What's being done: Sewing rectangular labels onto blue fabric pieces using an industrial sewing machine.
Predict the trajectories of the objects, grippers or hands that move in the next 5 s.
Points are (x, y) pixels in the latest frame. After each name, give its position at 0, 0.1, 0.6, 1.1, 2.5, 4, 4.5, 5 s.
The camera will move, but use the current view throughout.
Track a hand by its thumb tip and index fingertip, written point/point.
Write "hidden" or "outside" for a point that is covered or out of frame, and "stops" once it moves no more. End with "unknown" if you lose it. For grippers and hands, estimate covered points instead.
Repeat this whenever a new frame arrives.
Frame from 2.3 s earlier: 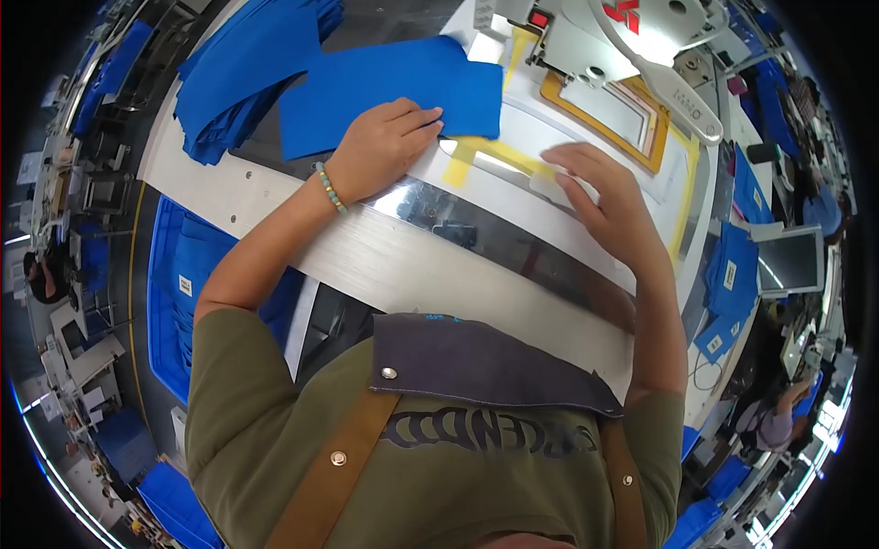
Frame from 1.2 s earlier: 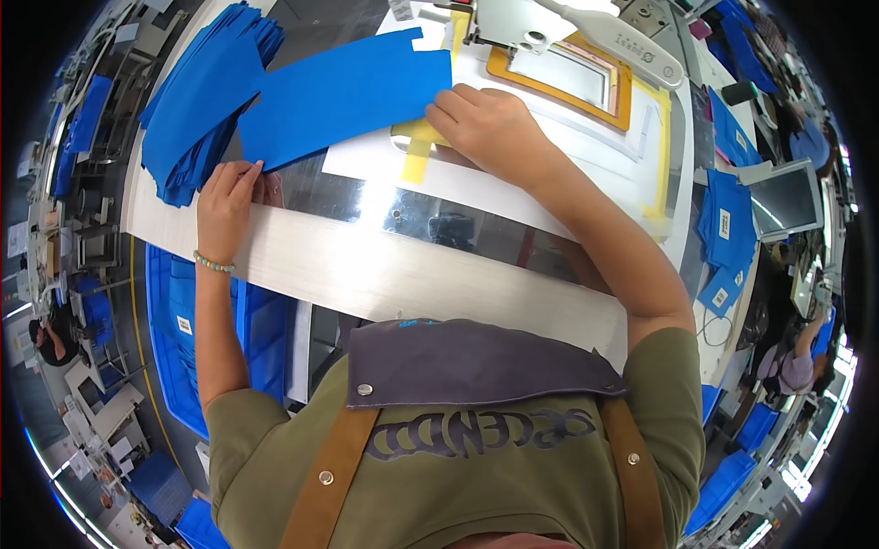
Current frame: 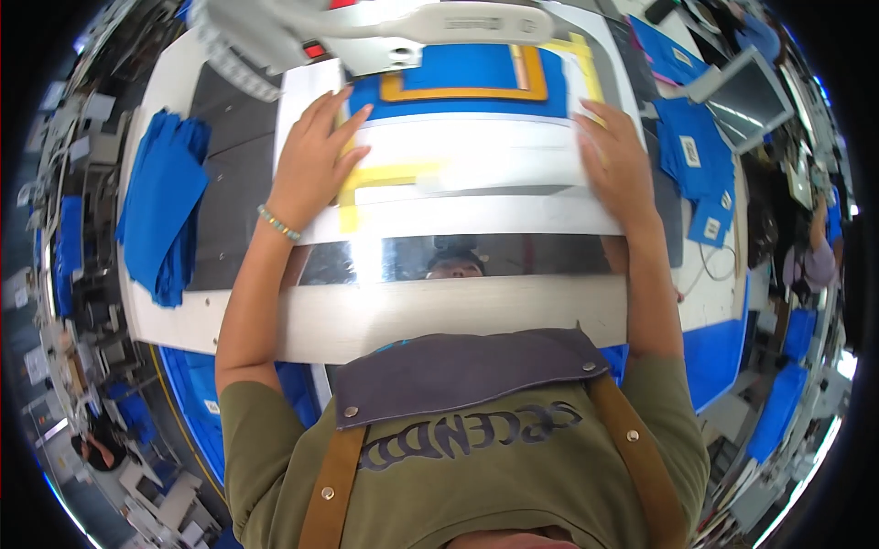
large blue fabric panel: (456, 77) (457, 76) (464, 73) (464, 75) (468, 73) stops
small blue labeled fabric piece: (691, 148) (691, 148) (691, 148) (691, 148) (671, 101) (455, 70) stops
left hand: (355, 144)/(369, 114) (351, 155)/(361, 117) (358, 151)/(362, 116) (362, 159)/(369, 120) (337, 144)/(349, 111) (372, 85)/(380, 77) (361, 81)/(361, 67) (360, 80)/(362, 64)
right hand: (587, 140)/(579, 118) (567, 139)/(561, 111) (554, 141)/(554, 110) (556, 144)/(556, 115) (669, 97)/(673, 97) (441, 93)/(407, 90) (440, 94)/(407, 91) (440, 85)/(410, 85)

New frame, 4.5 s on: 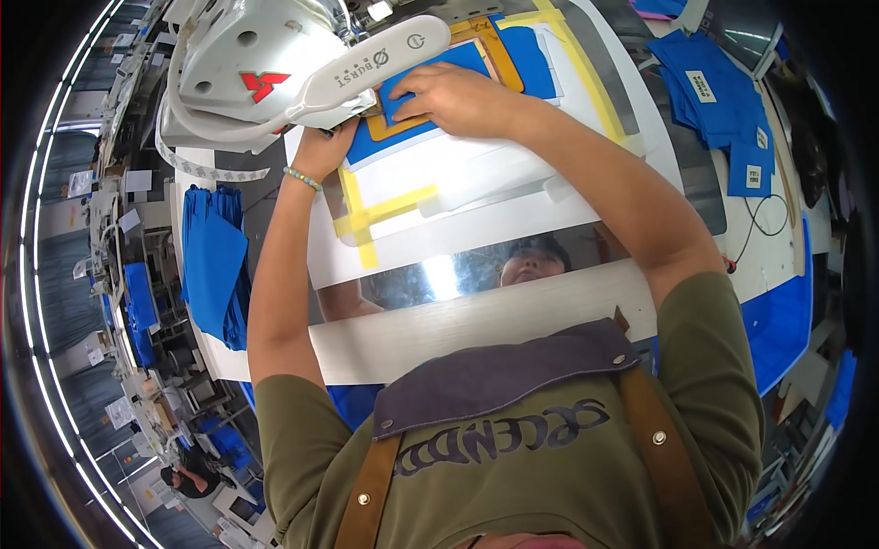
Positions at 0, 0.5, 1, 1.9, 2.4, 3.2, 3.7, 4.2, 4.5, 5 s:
large blue fabric panel: (446, 88) (446, 88) (446, 88) (454, 130) (444, 135) (431, 138) (402, 148) (374, 160) (363, 162) (353, 170)
small blue labeled fabric piece: (434, 82) (433, 76) (431, 74) (445, 117) (446, 120) (432, 123) (404, 131) (373, 145) (364, 148) (362, 153)
left hand: (358, 115)/(355, 101) (358, 113)/(355, 97) (357, 114)/(354, 96) (357, 142)/(364, 126) (435, 179)/(444, 149) (455, 154)/(463, 125) (434, 158)/(435, 129) (408, 168)/(405, 144) (389, 177)/(389, 152) (386, 196)/(393, 162)
right hand: (430, 109)/(397, 116) (426, 101)/(399, 109) (417, 96)/(397, 98) (428, 125)/(412, 125) (517, 117)/(495, 101) (498, 117)/(480, 106) (464, 127)/(447, 116) (429, 141)/(416, 132) (427, 140)/(419, 131) (431, 178)/(402, 170)

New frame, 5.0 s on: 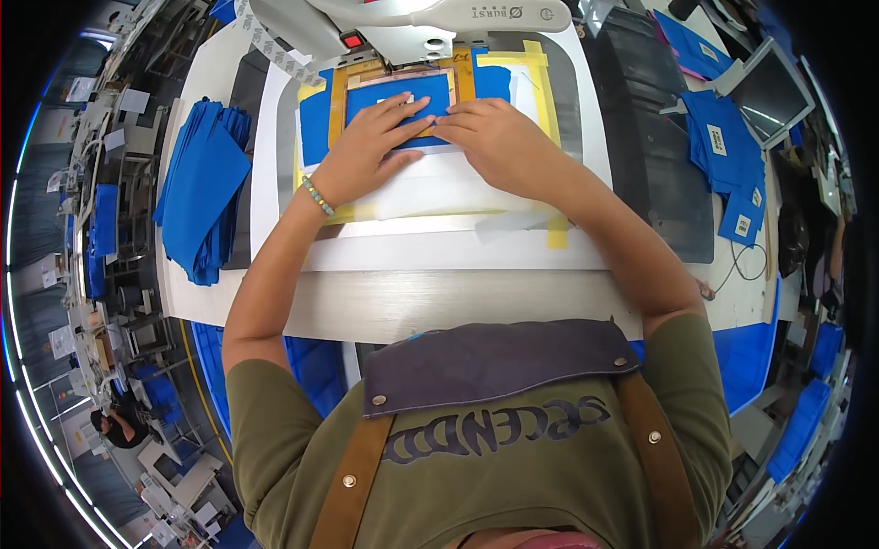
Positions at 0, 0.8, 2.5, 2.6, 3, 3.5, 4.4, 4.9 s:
large blue fabric panel: (402, 110) (400, 98) (418, 81) (421, 81) (493, 74) (304, 143) (240, 377) (240, 377)
small blue labeled fabric piece: (398, 106) (395, 94) (415, 72) (415, 72) (491, 64) (324, 136) (241, 379) (241, 379)
translucent plastic strip: (507, 222) (507, 222) (506, 165) (502, 165) (493, 185) (515, 158) (594, 96) (453, 71)
left hand: (414, 151)/(431, 121) (420, 140)/(433, 108) (332, 88)/(326, 77) (340, 88)/(332, 78) (406, 69)/(395, 62) (250, 149)/(250, 132) (190, 360)/(183, 366) (385, 152)/(388, 117)
right hand: (465, 144)/(441, 128) (480, 128)/(462, 110) (512, 175)/(504, 169) (510, 180)/(498, 172) (508, 184)/(489, 174) (535, 163)/(524, 161) (592, 87)/(589, 80) (463, 73)/(462, 70)

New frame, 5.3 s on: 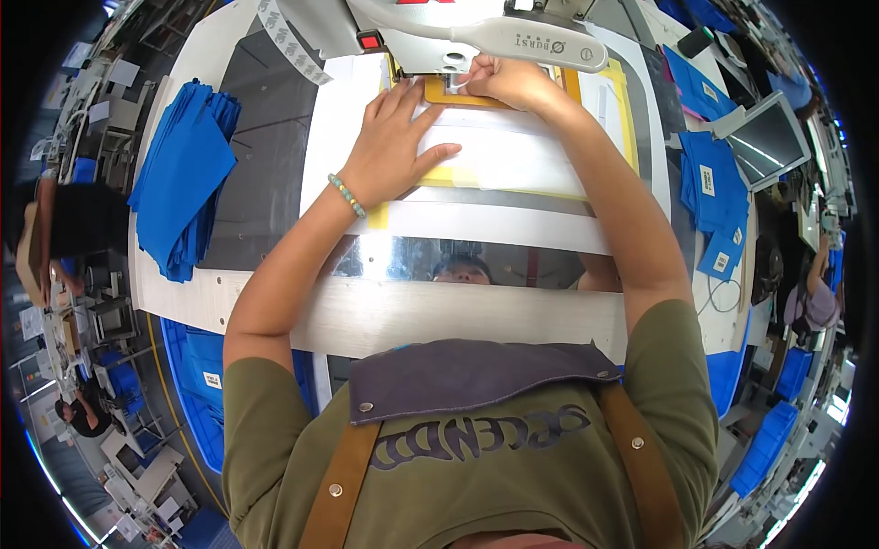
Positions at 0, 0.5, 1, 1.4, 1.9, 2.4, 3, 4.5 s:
large blue fabric panel: (181, 176) (181, 176) (181, 176) (181, 176) (181, 176) (181, 176) (174, 190) (359, 103)
translucent plastic strip: (460, 84) (498, 80) (494, 79) (495, 78) (496, 79) hidden hidden hidden
right hand: (459, 91)/(465, 87) (547, 94)/(537, 84) (545, 98)/(536, 89) (553, 100)/(540, 90) (560, 100)/(559, 106) (464, 81)/(468, 94) (573, 107)/(557, 99) (470, 132)/(465, 130)

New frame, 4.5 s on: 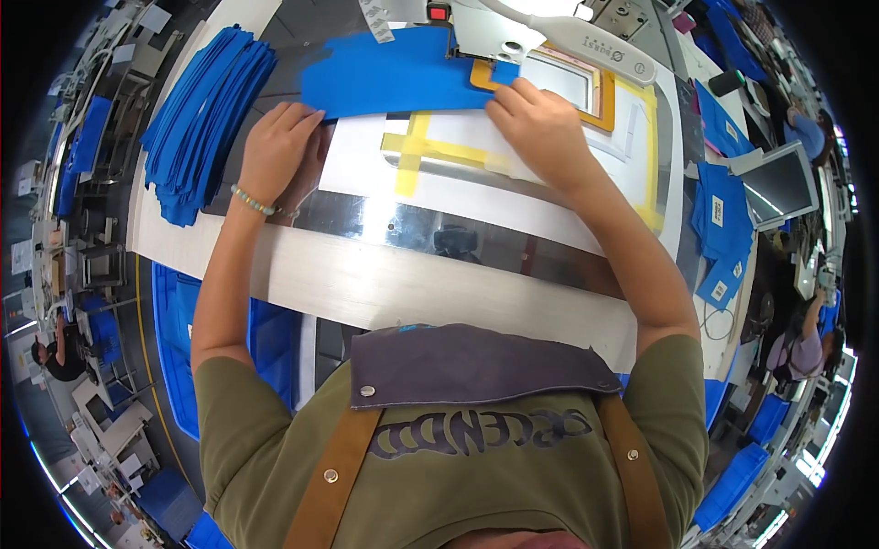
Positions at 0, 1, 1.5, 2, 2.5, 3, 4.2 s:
large blue fabric panel: (405, 73) (542, 88) stops
small blue labeled fabric piece: (720, 209) (720, 209) (720, 209) (720, 209) (720, 209) (710, 208) (541, 85)
left hand: (311, 129)/(318, 114) (433, 129)/(449, 90) (430, 122)/(432, 89) (433, 125)/(439, 92) (416, 123)/(433, 92) (417, 118)/(436, 89) (464, 72)/(476, 65)
right hand: (507, 122)/(503, 118) (611, 176)/(623, 151) (605, 177)/(616, 149) (604, 178)/(615, 150) (610, 179)/(621, 151) (714, 204)/(719, 210) (524, 100)/(496, 87)

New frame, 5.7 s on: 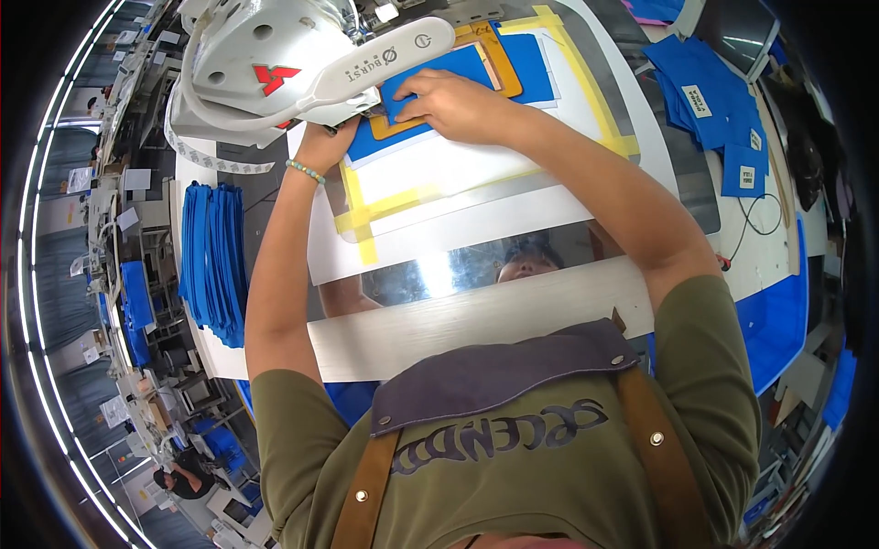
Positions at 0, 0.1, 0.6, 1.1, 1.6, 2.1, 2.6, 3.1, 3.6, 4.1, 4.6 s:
large blue fabric panel: (446, 91) (446, 91) (446, 91) (446, 91) (456, 125) (448, 130) (449, 131) (442, 134) (411, 144) (381, 151) (367, 162)
small blue labeled fabric piece: (434, 85) (439, 82) (432, 78) (435, 86) (447, 117) (446, 121) (446, 124) (433, 128) (400, 139) (368, 150) (360, 156)
left hand: (360, 112)/(357, 94) (362, 112)/(359, 94) (356, 115)/(354, 100) (346, 111)/(345, 97) (353, 146)/(360, 126) (416, 166)/(428, 139) (446, 163)/(455, 133) (462, 156)/(462, 127) (436, 157)/(440, 130) (403, 165)/(409, 143) (357, 182)/(364, 158)
right hand: (425, 113)/(401, 118) (428, 111)/(403, 116) (424, 108)/(401, 110) (418, 101)/(392, 97) (427, 129)/(405, 126) (511, 118)/(493, 99) (508, 120)/(488, 100) (492, 122)/(476, 102) (454, 131)/(445, 116) (421, 143)/(414, 126) (455, 134)/(441, 119)

